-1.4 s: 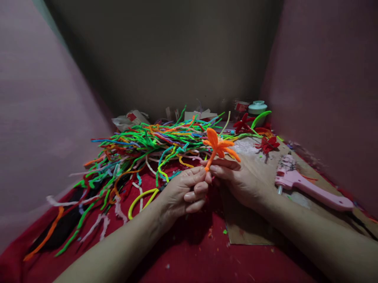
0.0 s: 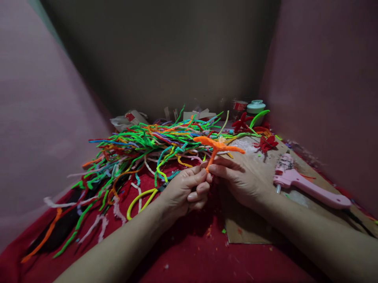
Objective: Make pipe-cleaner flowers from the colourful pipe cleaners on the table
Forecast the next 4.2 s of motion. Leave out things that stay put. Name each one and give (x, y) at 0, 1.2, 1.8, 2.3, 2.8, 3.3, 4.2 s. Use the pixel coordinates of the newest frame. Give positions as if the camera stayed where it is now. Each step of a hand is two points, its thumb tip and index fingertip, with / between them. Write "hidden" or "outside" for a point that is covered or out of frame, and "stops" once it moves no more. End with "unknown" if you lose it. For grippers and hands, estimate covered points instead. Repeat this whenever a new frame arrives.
right hand: (211, 170)/(212, 169) (211, 172)/(209, 168) (206, 171)/(205, 174) (211, 169)/(206, 166) (206, 171)/(205, 172) (206, 168)/(203, 170) (201, 170)/(208, 180)

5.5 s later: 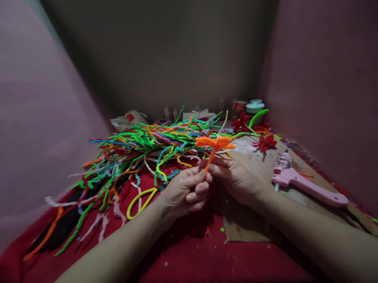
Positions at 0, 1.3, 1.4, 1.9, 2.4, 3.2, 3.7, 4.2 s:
orange pipe-cleaner flower with green stem: (214, 147) (215, 151) (214, 149) (216, 149) (216, 150) (202, 140) (213, 144) (211, 142)
left hand: (208, 172)/(210, 180) (208, 174)/(205, 183) (207, 171)/(204, 183) (205, 173)/(207, 181) (207, 171)/(208, 181) (197, 160)/(199, 173) (201, 164)/(204, 172) (202, 164)/(200, 172)
right hand: (209, 168)/(202, 165) (204, 169)/(205, 173) (204, 167)/(203, 172) (203, 172)/(199, 171) (203, 169)/(207, 178) (197, 160)/(189, 168) unknown

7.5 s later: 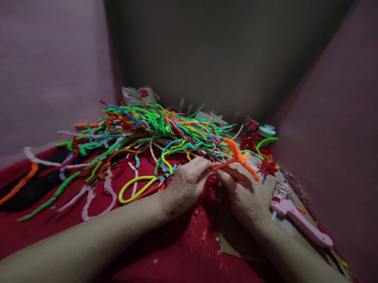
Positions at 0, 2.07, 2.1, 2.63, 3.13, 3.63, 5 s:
left hand: (211, 172)/(218, 171) (215, 175)/(215, 182) (216, 175)/(214, 183) (217, 177)/(217, 191) (217, 181)/(218, 181) (213, 176)/(219, 174) (213, 173)/(215, 179)

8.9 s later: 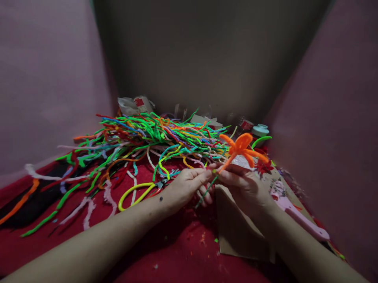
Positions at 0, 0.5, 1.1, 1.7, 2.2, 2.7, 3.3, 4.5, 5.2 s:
orange pipe-cleaner flower with green stem: (237, 152) (289, 148) (246, 160) (238, 158) (238, 159) (242, 161) (266, 166) (248, 157) (251, 155)
small yellow spool of wire: hidden (258, 166) hidden hidden hidden hidden (237, 195) hidden hidden
left hand: (214, 172)/(215, 188) (213, 182)/(210, 190) (215, 188)/(208, 197) (224, 195)/(220, 205) (224, 197)/(217, 208) (225, 201)/(218, 209) (226, 235)/(223, 236) (230, 185)/(225, 188) (212, 168)/(215, 168)
right hand: (222, 172)/(219, 169) (277, 161)/(272, 160) (235, 187)/(227, 178) (231, 183)/(233, 187) (229, 185)/(226, 184) (230, 185)/(223, 179) (259, 199)/(254, 201) (236, 167)/(233, 170) (238, 167)/(239, 169)

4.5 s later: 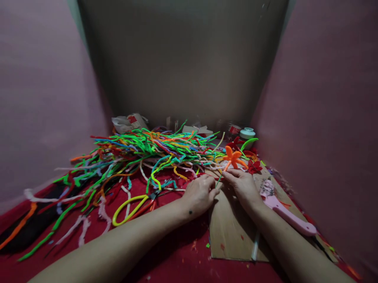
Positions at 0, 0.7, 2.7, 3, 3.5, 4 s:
orange pipe-cleaner flower with green stem: (232, 160) (234, 159) (222, 166) stops
left hand: (219, 190)/(215, 193) (202, 174)/(206, 174) (73, 165)/(74, 169) (109, 171)/(112, 173) (70, 145)/(63, 136) (152, 144)/(159, 135)
right hand: (221, 171)/(221, 174) (224, 171)/(226, 173) (199, 192)/(195, 194) (182, 210)/(176, 215) (169, 219)/(170, 228) (160, 226)/(162, 233)

